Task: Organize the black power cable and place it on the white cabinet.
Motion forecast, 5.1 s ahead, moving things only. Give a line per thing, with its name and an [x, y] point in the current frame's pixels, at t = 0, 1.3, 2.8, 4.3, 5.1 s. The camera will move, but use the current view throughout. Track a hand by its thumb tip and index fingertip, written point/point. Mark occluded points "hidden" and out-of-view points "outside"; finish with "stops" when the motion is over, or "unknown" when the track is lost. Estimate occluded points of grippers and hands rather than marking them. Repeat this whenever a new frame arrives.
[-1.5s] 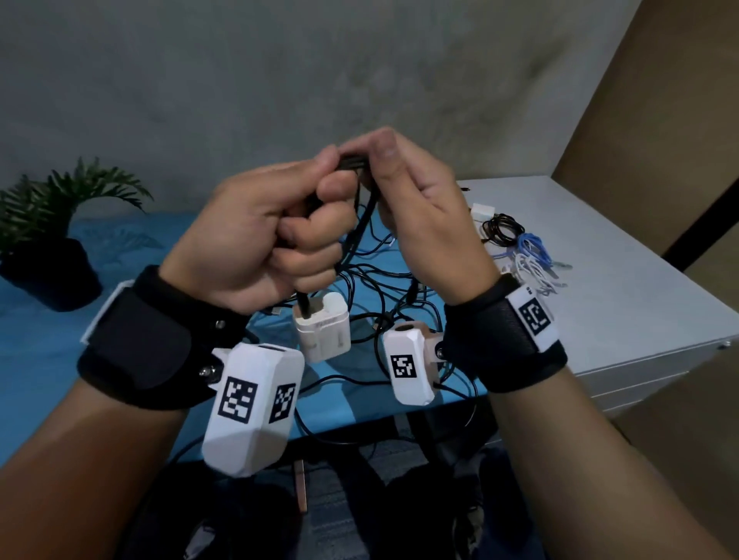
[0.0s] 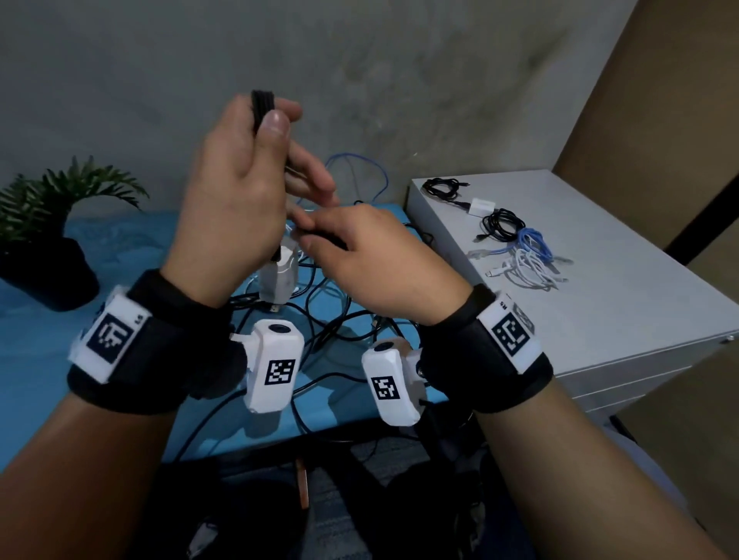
black power cable with white adapter: [281, 231] [347, 231] [358, 208] [324, 230] [342, 212]
left hand: [274, 112]/[299, 117] [347, 166]/[356, 211] [333, 165]/[321, 160] [318, 169]/[329, 204] [315, 158]/[321, 191]
right hand: [304, 240]/[317, 261] [381, 145]/[382, 185] [380, 157]/[380, 194] [367, 166]/[358, 195] [367, 201]/[360, 221]

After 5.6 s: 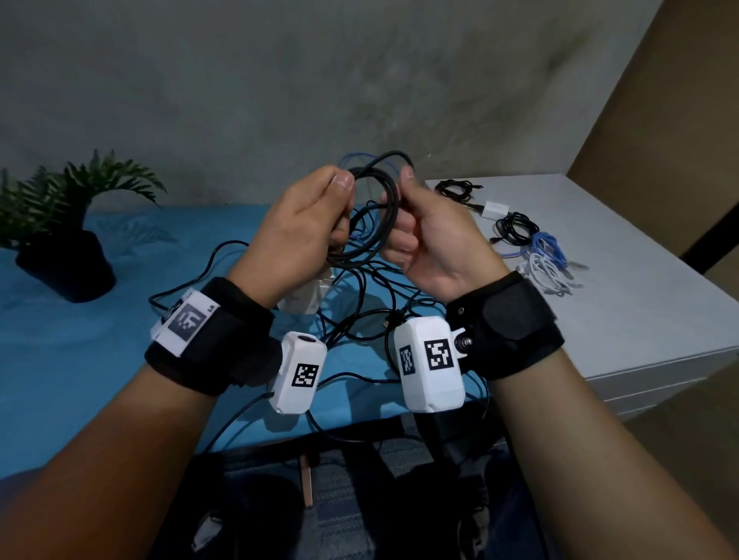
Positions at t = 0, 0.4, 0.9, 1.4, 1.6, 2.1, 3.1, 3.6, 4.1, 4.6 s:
black power cable with white adapter: [367, 216] [362, 208] [364, 196] [358, 201] [358, 209] [291, 182] [367, 206] [375, 219] [569, 218] [602, 294]
left hand: [344, 173]/[346, 206] [337, 174]/[331, 213] [335, 172]/[329, 192] [334, 158]/[317, 215] [345, 173]/[333, 223] [259, 114]/[252, 181] [344, 190]/[354, 189] [336, 189]/[343, 196] [381, 274]/[377, 289] [401, 270]/[396, 289]
right hand: [403, 168]/[384, 198] [385, 175]/[349, 198] [364, 196]/[355, 191] [369, 186]/[355, 196] [380, 182]/[378, 195] [361, 213]/[336, 214] [399, 182]/[354, 187] [396, 203]/[366, 215] [601, 211]/[566, 222] [637, 284]/[609, 296]

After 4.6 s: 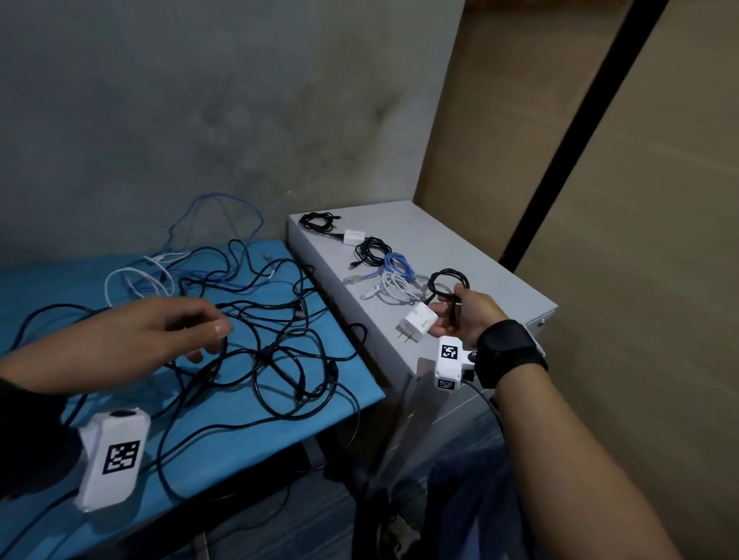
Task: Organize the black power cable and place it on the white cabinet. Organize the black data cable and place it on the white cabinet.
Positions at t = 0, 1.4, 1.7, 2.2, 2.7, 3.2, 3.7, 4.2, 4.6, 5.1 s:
thick black data cable: [263, 358] [263, 358] [263, 358] [263, 358] [263, 358] [145, 370] [103, 343] [110, 309] [221, 255] [99, 252]
thin black cable: hidden hidden hidden hidden hidden hidden [98, 293] [83, 282] [66, 252] [57, 271]
left hand: [232, 311]/[240, 329] [255, 301]/[253, 317] [223, 276]/[221, 295] [166, 289]/[161, 303] [98, 336]/[84, 344] [81, 372]/[71, 374] [106, 302]/[101, 319] [62, 232]/[91, 281] [40, 255]/[44, 249] [66, 232]/[88, 202]
right hand: [459, 286]/[441, 299] [365, 287]/[386, 264] [244, 318]/[258, 317] [209, 321]/[224, 301] [209, 296]/[220, 290] [166, 320]/[176, 328] [130, 373]/[140, 350] [131, 317]/[150, 337] [248, 240]/[236, 260] [142, 265]/[156, 211]

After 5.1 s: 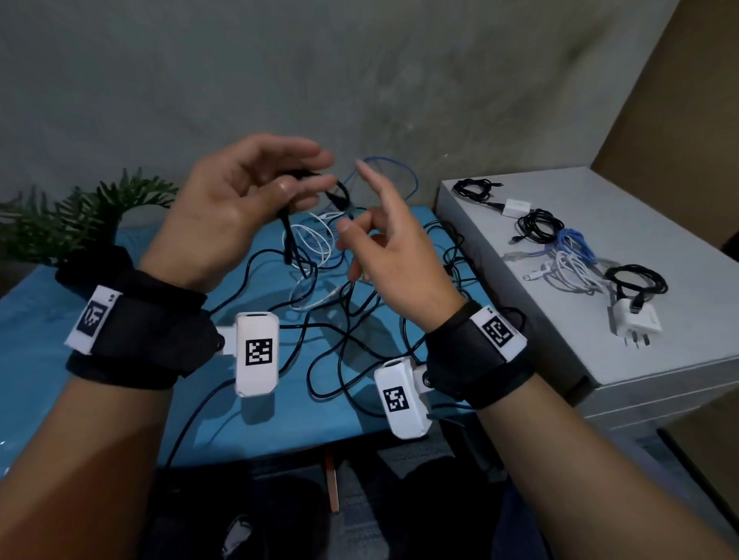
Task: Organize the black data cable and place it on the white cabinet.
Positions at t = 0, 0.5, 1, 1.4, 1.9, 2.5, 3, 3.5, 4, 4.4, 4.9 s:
thick black data cable: [335, 202] [356, 214] [382, 197] [365, 176] [335, 146] [359, 176] [304, 197] [337, 243] [336, 209] [347, 234] [329, 205]
thin black cable: [286, 219] [303, 214] [278, 192] [284, 234] [268, 269] hidden hidden hidden hidden hidden hidden
left hand: [293, 184]/[311, 157] [326, 202]/[338, 188] [274, 187]/[296, 188] [297, 195]/[310, 177] [229, 94]/[257, 134] [311, 157]/[367, 188] [202, 107]/[242, 91] [346, 193]/[349, 243] [321, 162]/[336, 220] [334, 173]/[341, 208] [287, 137]/[333, 152]
right hand: [343, 220]/[356, 167] [358, 217]/[364, 235] [387, 201]/[387, 220] [373, 189]/[374, 206] [372, 229]/[383, 237] [368, 195]/[345, 186] [331, 248]/[323, 242] [355, 226]/[360, 226] [362, 177]/[342, 197] [367, 181]/[361, 200] [363, 191]/[351, 209]

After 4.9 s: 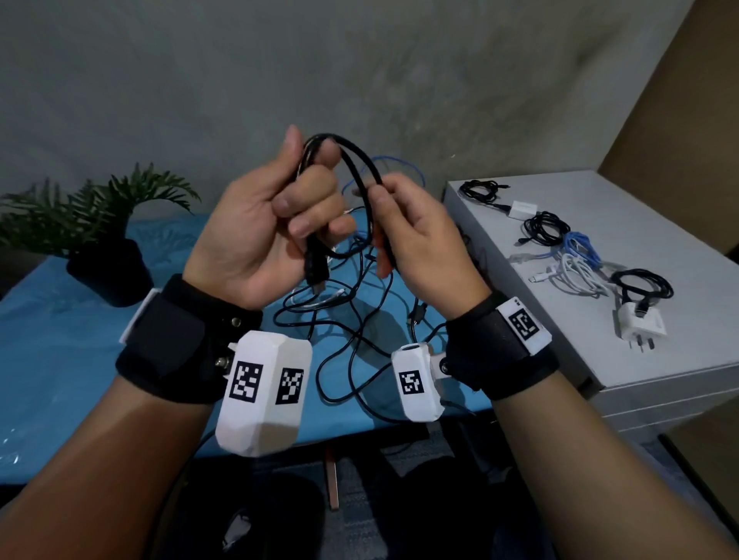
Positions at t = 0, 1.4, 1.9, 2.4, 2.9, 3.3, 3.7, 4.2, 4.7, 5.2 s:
thick black data cable: [344, 202] [299, 189] [303, 157] [356, 236] [363, 249] [361, 248] [345, 250] [360, 249] [375, 244] [369, 243]
left hand: [303, 134]/[348, 150] [273, 132]/[304, 121] [329, 166]/[309, 109] [359, 211]/[345, 254] [342, 188]/[332, 230] [357, 175]/[348, 226] [359, 171]/[325, 235] [343, 189]/[332, 233] [323, 204]/[335, 225] [384, 230]/[364, 216]
right hand: [375, 189]/[362, 207] [339, 252]/[328, 220] [349, 258]/[331, 248] [374, 197]/[368, 202] [360, 194]/[350, 208] [374, 187]/[372, 219] [381, 175]/[355, 192] [381, 189]/[375, 214] [390, 189]/[390, 210] [394, 181]/[390, 205]

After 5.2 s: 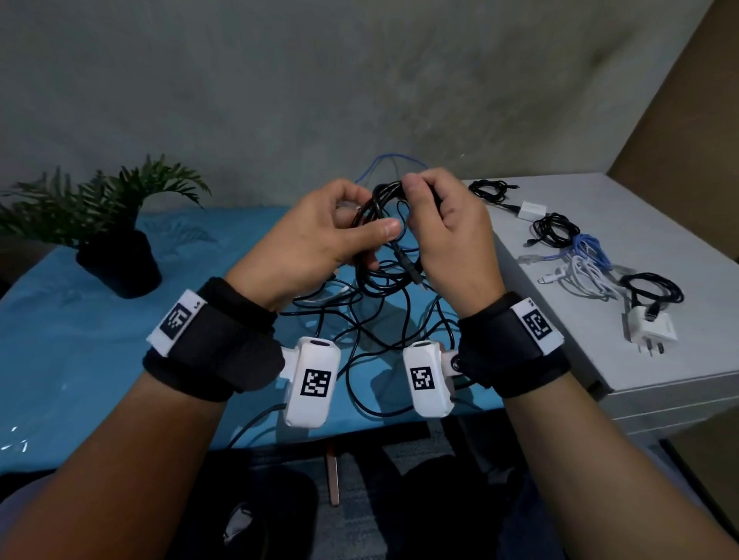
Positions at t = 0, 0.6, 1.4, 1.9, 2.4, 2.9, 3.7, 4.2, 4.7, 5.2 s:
thick black data cable: [383, 240] [356, 263] [375, 247] [365, 223] [360, 222] [352, 234] [387, 237] [537, 191] outside [723, 303]
left hand: [399, 227]/[379, 213] [347, 221]/[338, 220] [364, 189]/[371, 198] [339, 159]/[361, 185] [348, 155]/[342, 174] [369, 181]/[325, 208] [372, 197]/[386, 230] [380, 289]/[355, 309] [400, 288]/[377, 306] [380, 289]/[364, 306]
right hand: [411, 178]/[406, 203] [361, 208]/[365, 225] [407, 197]/[383, 215] [389, 201]/[382, 209] [381, 208]/[354, 208] [338, 240]/[345, 247] [401, 229]/[402, 214] [550, 196]/[565, 188] outside outside

